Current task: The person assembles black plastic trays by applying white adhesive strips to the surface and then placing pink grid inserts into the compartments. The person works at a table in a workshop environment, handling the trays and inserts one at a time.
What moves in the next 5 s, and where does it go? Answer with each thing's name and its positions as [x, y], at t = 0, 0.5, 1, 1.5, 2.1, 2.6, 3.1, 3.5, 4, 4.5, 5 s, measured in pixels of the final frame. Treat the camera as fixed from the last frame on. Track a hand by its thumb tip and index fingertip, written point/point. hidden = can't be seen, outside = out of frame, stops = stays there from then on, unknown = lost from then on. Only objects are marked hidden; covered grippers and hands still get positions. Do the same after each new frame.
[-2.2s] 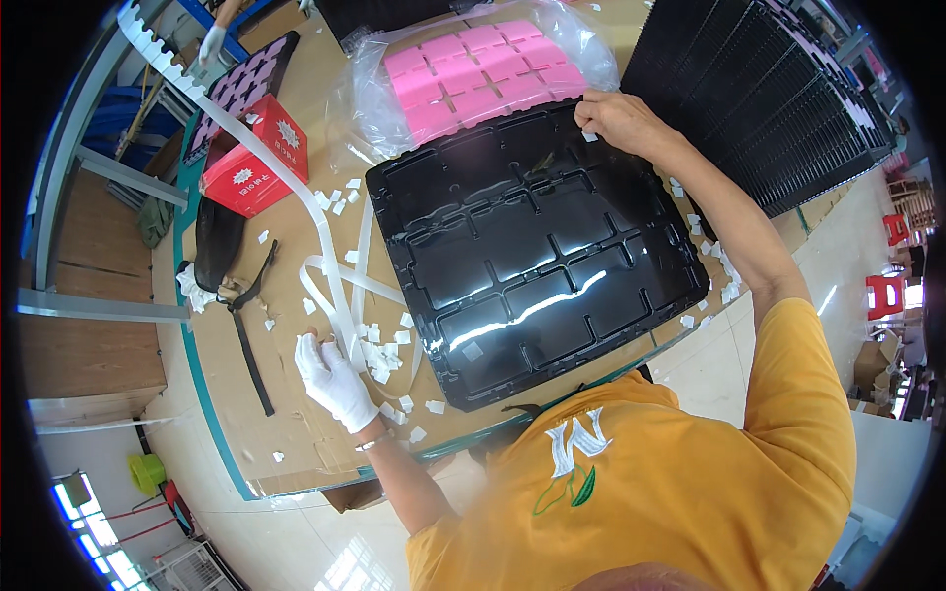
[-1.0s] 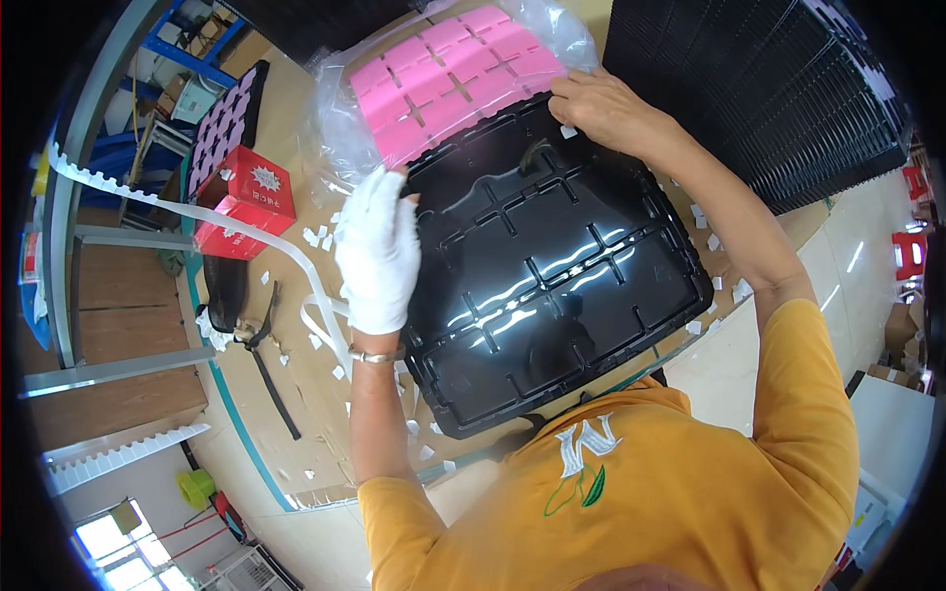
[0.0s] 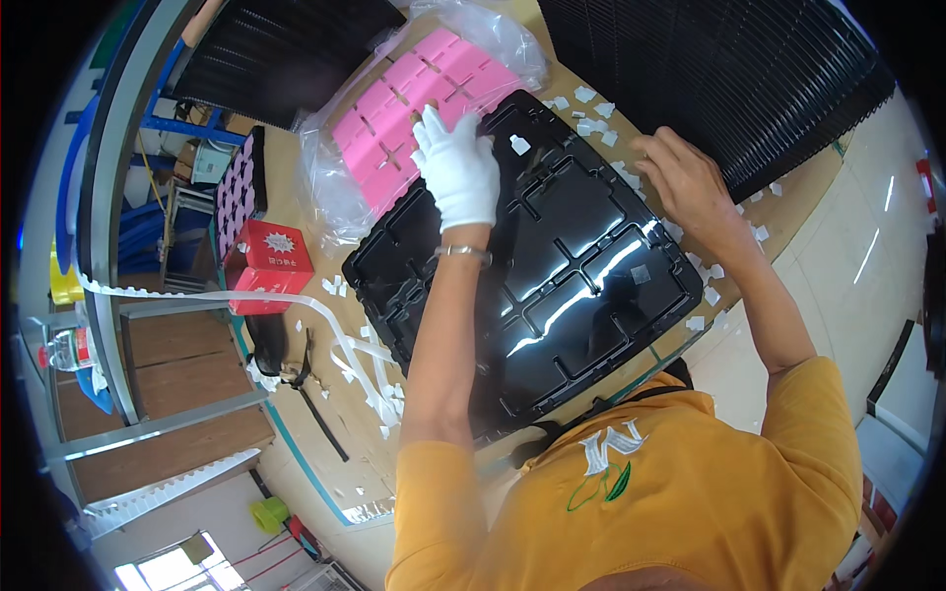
small white adhesive tab: [519, 145] [518, 148] [519, 147] hidden hidden [346, 329] [519, 144] stops
left hand: [489, 139]/[472, 117] [508, 140]/[503, 127] [506, 139]/[502, 127] [451, 205]/[446, 196] [342, 360]/[341, 353] [342, 327]/[342, 316] [503, 138]/[498, 114] [515, 146]/[513, 111] [509, 140]/[483, 100] [502, 136]/[455, 93] [518, 147]/[510, 132]
right hand: [641, 165]/[640, 148] [640, 181]/[637, 165] [643, 180]/[639, 162] [655, 187]/[652, 171] [543, 147]/[526, 128] [458, 227]/[432, 211] [620, 146]/[611, 127] [579, 153]/[549, 140] [560, 158]/[528, 140] [549, 162]/[532, 149] [589, 157]/[561, 145]

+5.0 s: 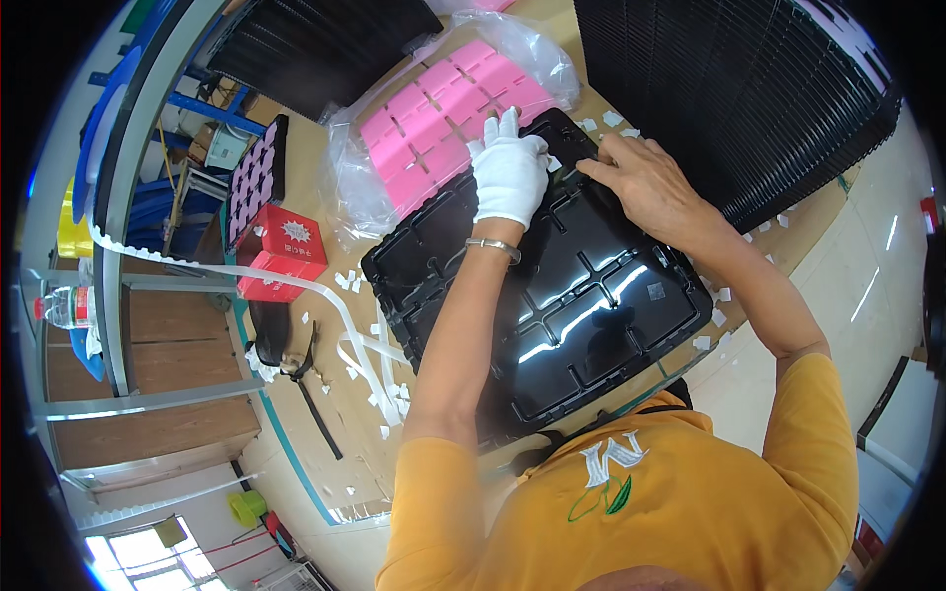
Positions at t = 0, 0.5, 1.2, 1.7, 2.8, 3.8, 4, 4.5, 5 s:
small white adhesive tab: [553, 163] [553, 162] [552, 162] [553, 162] [551, 154] [559, 157] [592, 134] hidden hidden
left hand: [546, 163]/[540, 147] [550, 156]/[511, 110] [543, 159]/[537, 148] [541, 159]/[537, 149] [514, 170]/[532, 145] [370, 336]/[369, 310] [360, 352]/[355, 332] [372, 215]/[372, 197] [418, 198]/[390, 186]
right hand: [615, 177]/[589, 164] [639, 189]/[611, 172] [647, 194]/[622, 175] [651, 201]/[624, 182] [567, 125]/[547, 123] [570, 144]/[570, 140] [610, 124]/[606, 119] [534, 77]/[522, 73] [526, 118]/[539, 90]

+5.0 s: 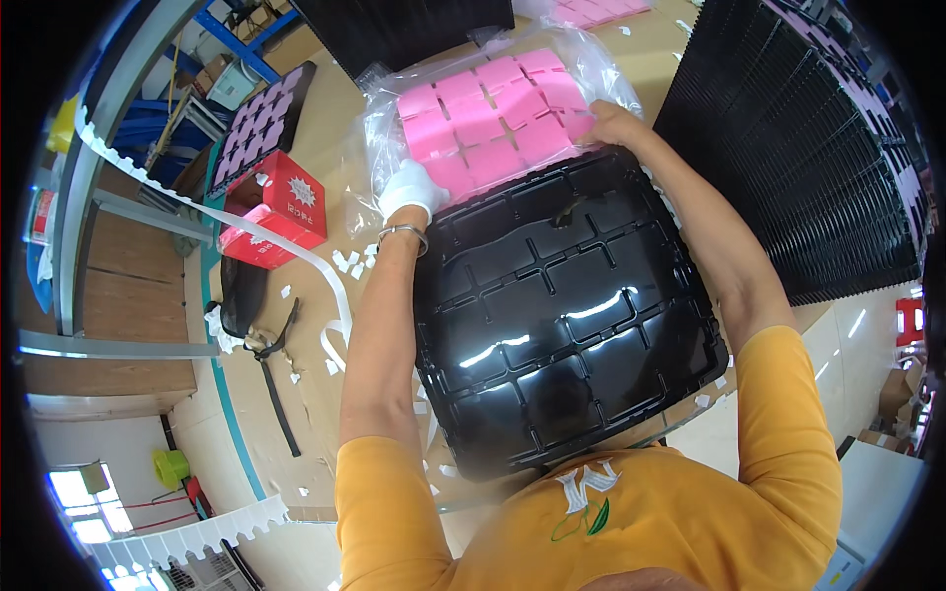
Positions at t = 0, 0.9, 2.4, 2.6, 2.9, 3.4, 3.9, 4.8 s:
pink grid insert sheet: [495, 118] [492, 118] [486, 122] [485, 123] [484, 115] [488, 148] [541, 280] [552, 299]
left hand: [440, 192]/[412, 171] [433, 172]/[420, 179] [429, 103]/[429, 90] [414, 82]/[410, 71] [399, 79]/[398, 66] [403, 264]/[401, 252] [459, 405]/[464, 403] [470, 443]/[481, 444]
right hand: [571, 143]/[589, 120] [574, 101]/[573, 86] [459, 103]/[466, 85] [460, 81]/[464, 45] [523, 80]/[513, 52] [632, 151]/[605, 140] [700, 302]/[684, 292] [701, 353]/[693, 349]

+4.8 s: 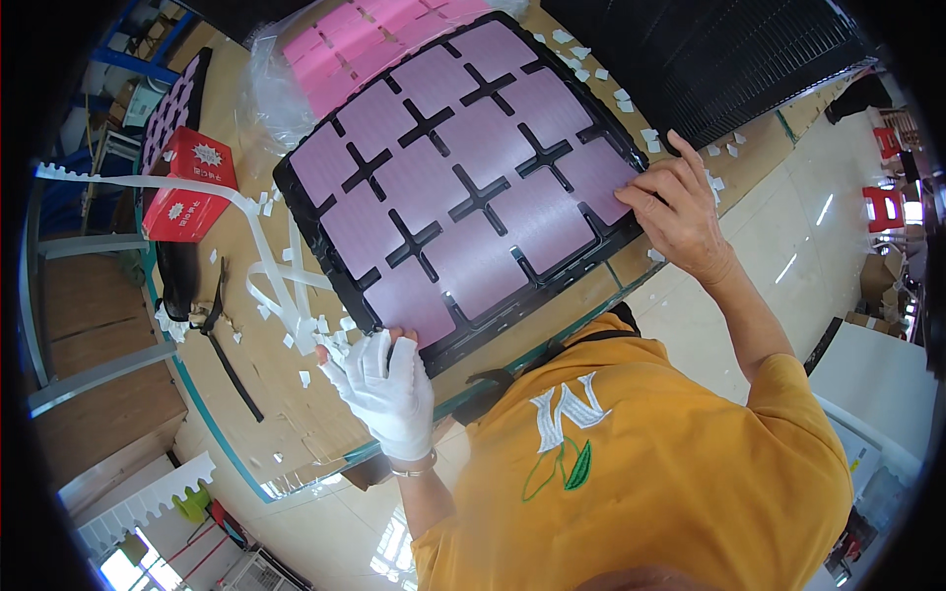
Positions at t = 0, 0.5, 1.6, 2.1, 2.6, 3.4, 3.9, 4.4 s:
left hand: [404, 347]/[410, 343] [418, 357]/[413, 342] [381, 334]/[341, 346] [467, 326]/[419, 298] [402, 312]/[354, 285] [446, 134]/[409, 100] [403, 146]/[375, 131] [348, 193]/[321, 180]
right hand: [639, 199]/[627, 192] [655, 202]/[632, 188] [633, 166]/[649, 160] [598, 216]/[594, 186] [598, 141]/[594, 96] [453, 113]/[448, 74] [446, 92]/[447, 72] [512, 73]/[515, 52]

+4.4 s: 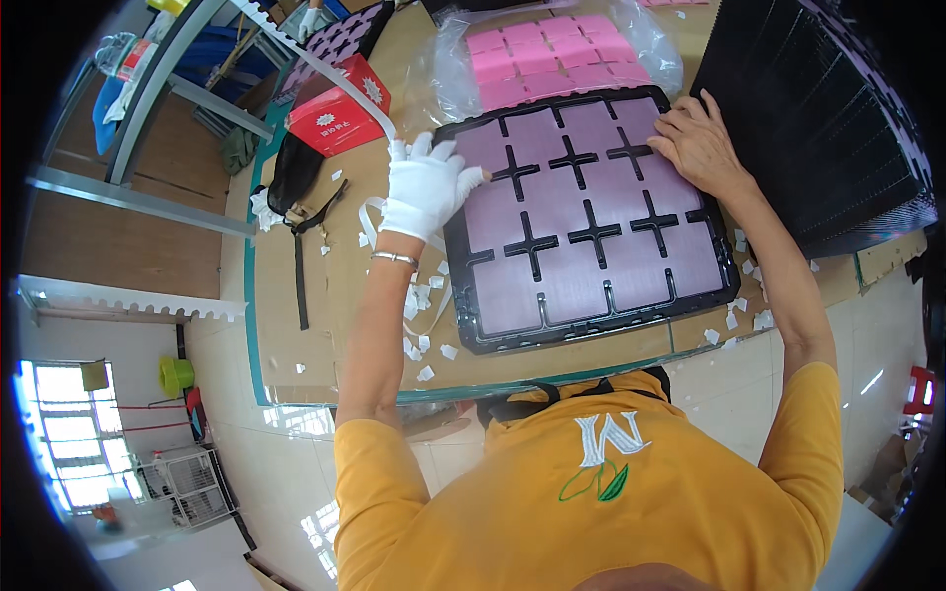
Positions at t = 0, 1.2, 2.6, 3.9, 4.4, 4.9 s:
pink grid insert sheet: [582, 201] [575, 206] [581, 213] [595, 219] [589, 219] [576, 219]
left hand: [487, 178]/[467, 158] [423, 160]/[417, 147] [418, 178]/[412, 165] [470, 146]/[447, 137] [425, 143]/[411, 134] [410, 169]/[397, 160]
right hand: [651, 141]/[659, 125] [501, 125]/[519, 124] [477, 135]/[478, 132] [653, 56]/[642, 35] [671, 103]/[667, 97] [475, 140]/[465, 135]

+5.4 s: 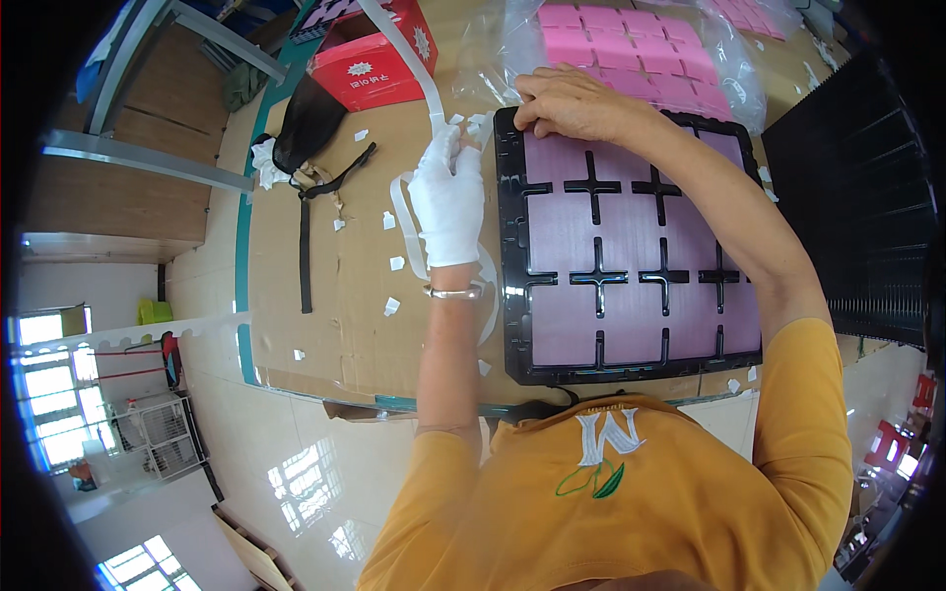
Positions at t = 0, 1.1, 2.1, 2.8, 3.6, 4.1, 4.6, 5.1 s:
pink grid insert sheet: [628, 233] [643, 238] [645, 235] [637, 232] [658, 237] stops
left hand: [469, 148]/[458, 131] [549, 154]/[545, 141] [528, 159]/[524, 142] [524, 140]/[499, 107] [557, 155]/[553, 129] [581, 190]/[572, 139] [649, 211]/[639, 161] [599, 176]/[572, 134]
right hand: [541, 135]/[537, 129] [744, 105]/[737, 84] [737, 138]/[737, 131] [709, 131]/[702, 103] [779, 153]/[775, 124] [728, 165]/[714, 146] [731, 171]/[719, 160] [743, 157]/[724, 135]

